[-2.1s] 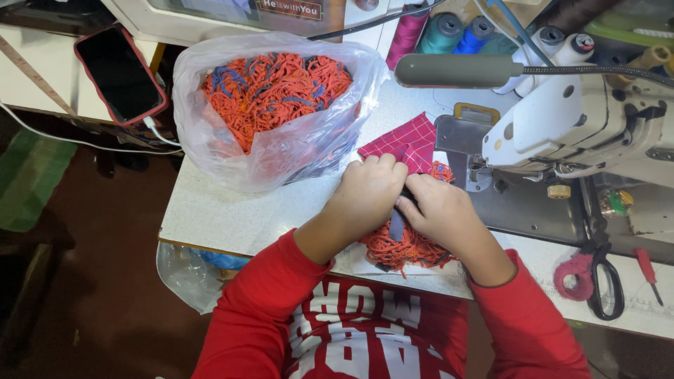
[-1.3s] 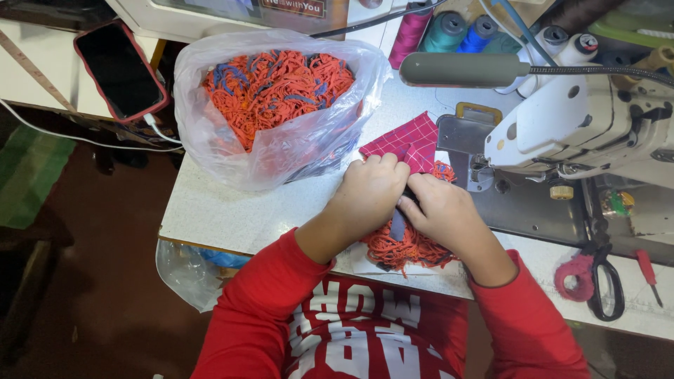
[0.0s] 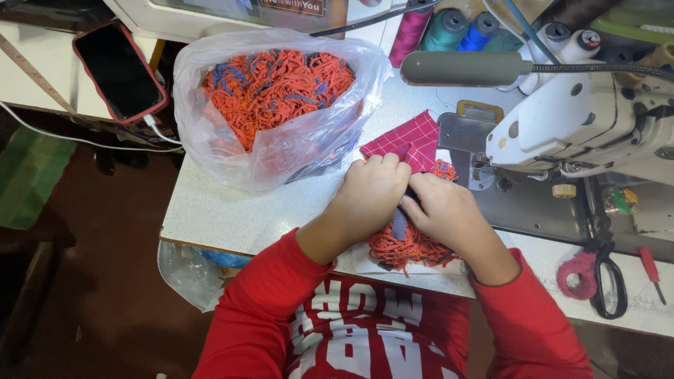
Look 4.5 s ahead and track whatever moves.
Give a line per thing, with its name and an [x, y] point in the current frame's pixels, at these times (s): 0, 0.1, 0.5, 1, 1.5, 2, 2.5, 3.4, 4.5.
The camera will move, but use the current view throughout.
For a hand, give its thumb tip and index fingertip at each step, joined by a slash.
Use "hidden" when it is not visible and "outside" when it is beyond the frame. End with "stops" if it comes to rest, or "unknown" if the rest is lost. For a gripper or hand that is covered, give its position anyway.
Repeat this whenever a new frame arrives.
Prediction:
pink checked fabric piece: [408, 145] [408, 144] [410, 145] [413, 143] [421, 145] [434, 144] [439, 144] stops
left hand: [393, 192]/[396, 182] [392, 192]/[396, 181] [393, 193]/[397, 182] [397, 192]/[398, 178] [400, 187]/[402, 174] [415, 170]/[414, 170] [419, 164]/[416, 166] [429, 169]/[423, 173] [420, 153]/[423, 157]
right hand: [402, 199]/[415, 196] [403, 200]/[414, 195] [405, 199]/[416, 194] [405, 198]/[416, 192] [408, 194]/[418, 187] [420, 189]/[423, 176] [428, 184]/[440, 158] [442, 176]/[442, 177] [451, 178]/[421, 174]

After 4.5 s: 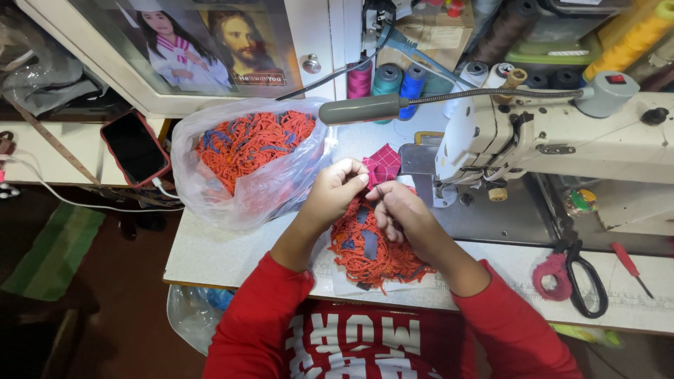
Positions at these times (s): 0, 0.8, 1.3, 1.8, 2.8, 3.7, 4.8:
left hand: [365, 178]/[369, 180] [369, 179]/[375, 184] [371, 179]/[374, 183] [373, 182]/[375, 187] [372, 185]/[371, 188] [365, 190]/[370, 191] [359, 196]/[371, 187]
right hand: [389, 194]/[370, 195] [386, 191]/[369, 194] [388, 191]/[373, 195] [383, 190]/[373, 202] [380, 191]/[378, 210] [372, 204]/[378, 203] [370, 206]/[378, 205]

